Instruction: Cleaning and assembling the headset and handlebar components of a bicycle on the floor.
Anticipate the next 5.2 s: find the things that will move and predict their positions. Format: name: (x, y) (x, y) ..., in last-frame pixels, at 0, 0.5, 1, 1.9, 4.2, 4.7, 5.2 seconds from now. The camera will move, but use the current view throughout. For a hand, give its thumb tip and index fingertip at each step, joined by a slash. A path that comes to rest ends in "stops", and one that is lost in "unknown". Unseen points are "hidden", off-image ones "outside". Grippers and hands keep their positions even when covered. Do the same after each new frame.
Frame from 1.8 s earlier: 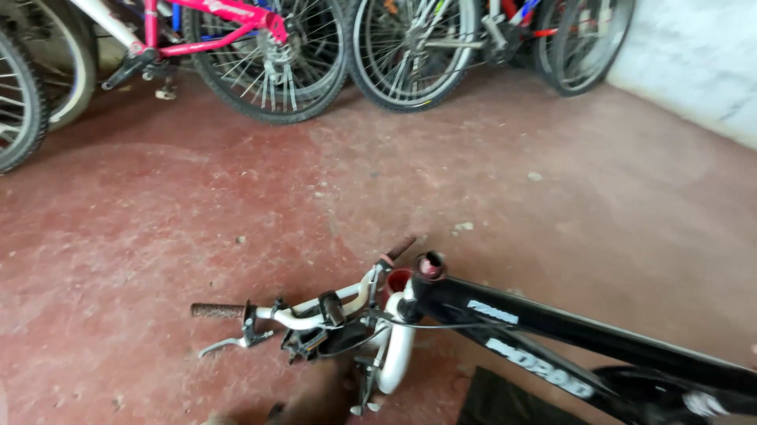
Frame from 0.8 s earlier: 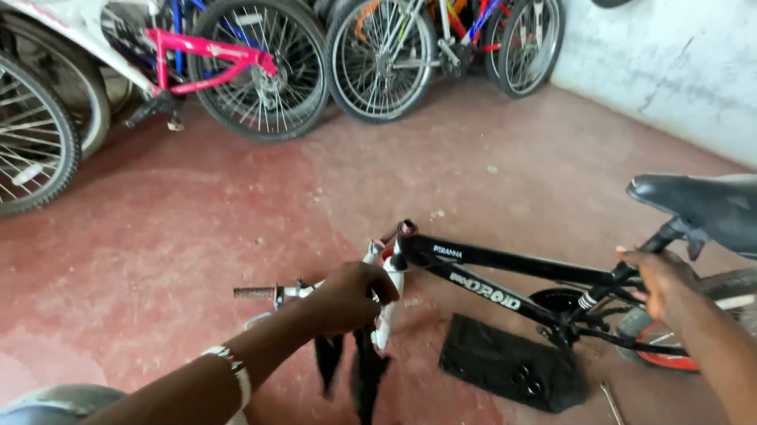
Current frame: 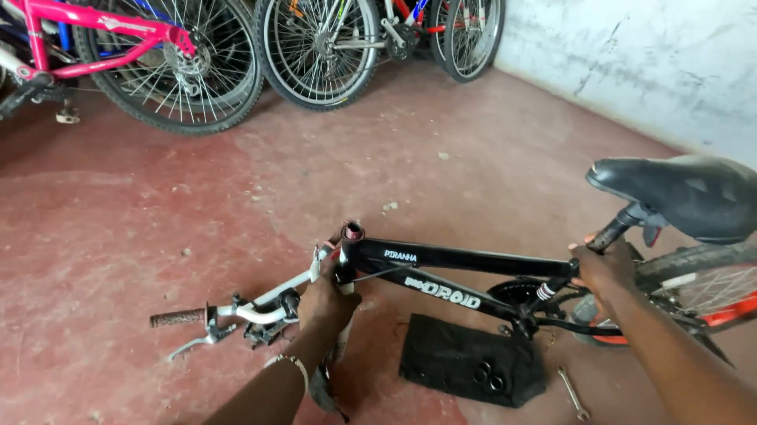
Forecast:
black rag: (326, 384) (321, 391) (324, 392) outside (385, 362) (384, 362) (393, 383)
left hand: (350, 302)/(335, 259) (350, 310)/(331, 267) (356, 318)/(328, 271) (302, 362)/(299, 367) (388, 361)/(382, 365) (396, 364)/(374, 369) (393, 386)/(383, 381)
right hand: (576, 250)/(588, 244) (567, 241)/(579, 234) (560, 234)/(570, 236) (465, 289)/(471, 284) (407, 380)/(405, 389) (407, 369)/(408, 373) (406, 378)/(406, 393)

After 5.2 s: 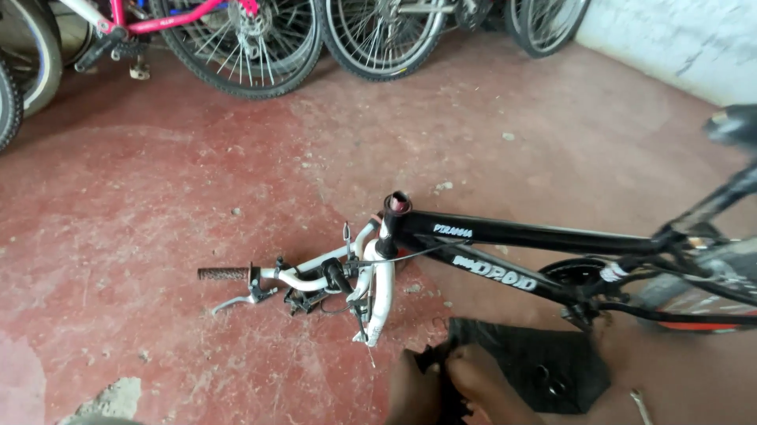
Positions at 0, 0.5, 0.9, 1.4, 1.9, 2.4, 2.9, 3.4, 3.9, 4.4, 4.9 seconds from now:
black rag: (435, 364) (414, 295) (415, 333) (417, 380) (414, 334) (404, 198) (250, 187) (209, 219) (270, 186) (290, 199) (299, 203)
red grease jar: hidden hidden (386, 242) (427, 311) (420, 309) (337, 198) (328, 192) (298, 197) (222, 191) (238, 200) (243, 202)
left hand: (435, 367)/(424, 360) (416, 303)/(417, 291) (409, 307)/(411, 311) (397, 349)/(402, 340) (345, 286)/(429, 279) (273, 133)/(330, 151) (285, 141)/(335, 164) (240, 144)/(286, 164) (150, 157)/(200, 176) (175, 155)/(218, 187) (184, 157)/(221, 183)
right hand: (450, 360)/(450, 376) (428, 278)/(448, 292) (405, 249)/(417, 250) (414, 338)/(437, 289) (442, 377)/(407, 270) (359, 280)/(348, 213) (349, 249)/(326, 211) (336, 242)/(327, 206) (440, 216)/(431, 201) (430, 229)/(414, 213) (425, 242)/(414, 219)

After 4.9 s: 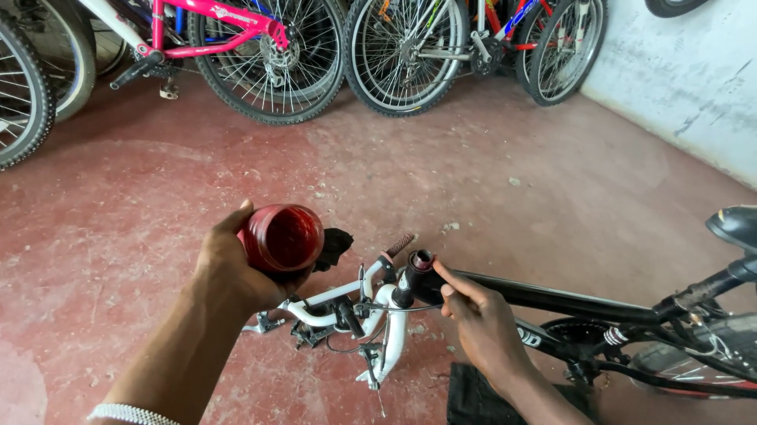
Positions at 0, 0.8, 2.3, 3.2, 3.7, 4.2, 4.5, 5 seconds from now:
red grease jar: (282, 240) (285, 242) (291, 242) (290, 241) (291, 242) (290, 242) (293, 243) (296, 245)
left hand: (243, 203)/(267, 223) (249, 206)/(270, 230) (253, 205)/(274, 235) (248, 205)/(274, 236) (251, 206)/(272, 233) (253, 205)/(272, 233) (257, 205)/(276, 235) (256, 209)/(280, 237)
right hand: (447, 291)/(436, 268) (423, 299)/(413, 279) (426, 287)/(438, 221) (420, 312)/(387, 241) (456, 274)/(457, 219) (463, 277)/(464, 232) (459, 283)/(459, 219) (453, 268)/(433, 253)

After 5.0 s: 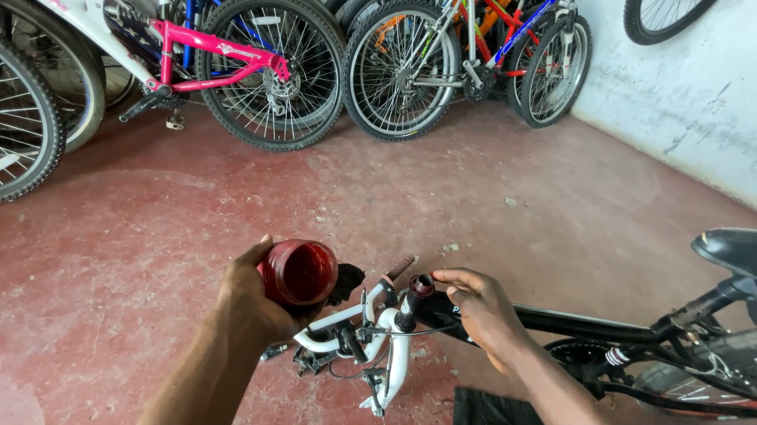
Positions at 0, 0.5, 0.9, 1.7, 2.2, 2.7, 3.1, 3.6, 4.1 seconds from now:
black rag: (349, 282) (350, 283) (362, 286) (384, 286) (382, 285) (378, 282) (378, 280) (394, 276) (304, 252)
red grease jar: (298, 273) (302, 274) (315, 277) (336, 277) (337, 274) (336, 273) (336, 272) (345, 270) (375, 257)
left hand: (260, 239)/(282, 265) (264, 238)/(286, 264) (278, 239)/(301, 266) (302, 241)/(323, 265) (299, 240)/(318, 263) (294, 238)/(318, 264) (295, 236)/(320, 262) (307, 231)/(339, 255) (350, 220)/(372, 235)
right hand: (453, 294)/(433, 278) (465, 299)/(431, 281) (458, 296)/(434, 289) (439, 321)/(434, 291) (430, 307)/(413, 285) (420, 315)/(417, 279) (395, 318)/(411, 278) (399, 301)/(396, 261) (365, 334)/(425, 215)

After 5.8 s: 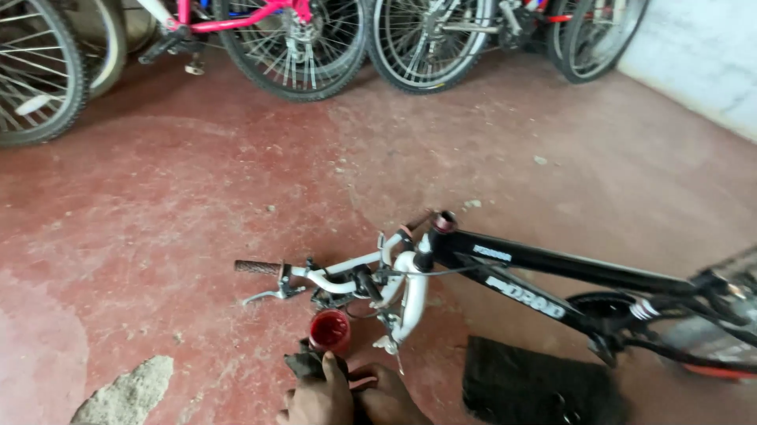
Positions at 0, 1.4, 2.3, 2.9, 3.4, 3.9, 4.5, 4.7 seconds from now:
black rag: (310, 365) (537, 376) (562, 374) (405, 345) (423, 285) (377, 292) (381, 316) (381, 318)
black headset ring: hidden hidden (606, 391) (490, 251) (465, 205) (483, 202) (461, 218) (463, 216)
left hand: (337, 360)/(324, 376) (519, 348)/(516, 344) (546, 335)/(546, 337) (457, 295)/(463, 280) (469, 227)/(456, 220) (418, 239)/(412, 235) (424, 272)/(414, 265) (425, 274)/(416, 267)
right hand: (362, 395)/(357, 377) (570, 415)/(564, 401) (608, 391)/(607, 391) (501, 251)/(491, 231) (466, 202)/(463, 196) (478, 221)/(473, 191) (463, 233)/(447, 207) (461, 232)/(449, 204)

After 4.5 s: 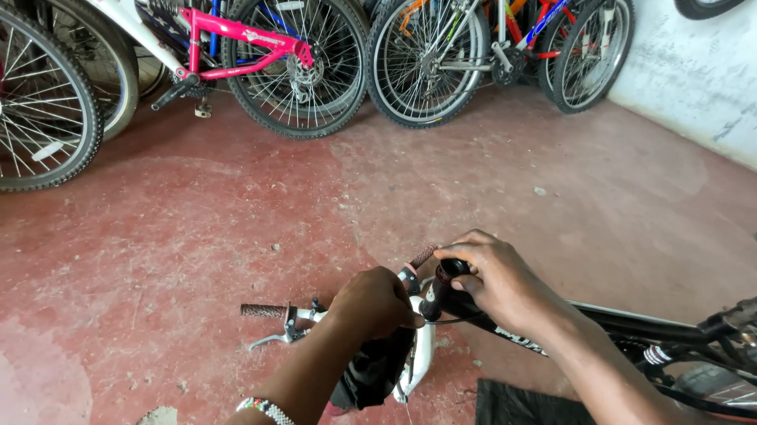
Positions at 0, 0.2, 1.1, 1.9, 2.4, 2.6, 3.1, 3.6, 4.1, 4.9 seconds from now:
black rag: (373, 372) (373, 374) (378, 377) (381, 381) stops
left hand: (417, 323)/(407, 314) (418, 325)/(409, 317) (424, 337)/(418, 293) (424, 344)/(423, 297) stops
right hand: (455, 284)/(439, 255) (453, 283)/(440, 253) (433, 272)/(447, 264) (446, 279)/(447, 258) (434, 267)/(465, 271) (449, 279)/(445, 248) (467, 281)/(440, 259) (445, 278)/(447, 254) (435, 273)/(456, 248) (444, 283)/(445, 253)

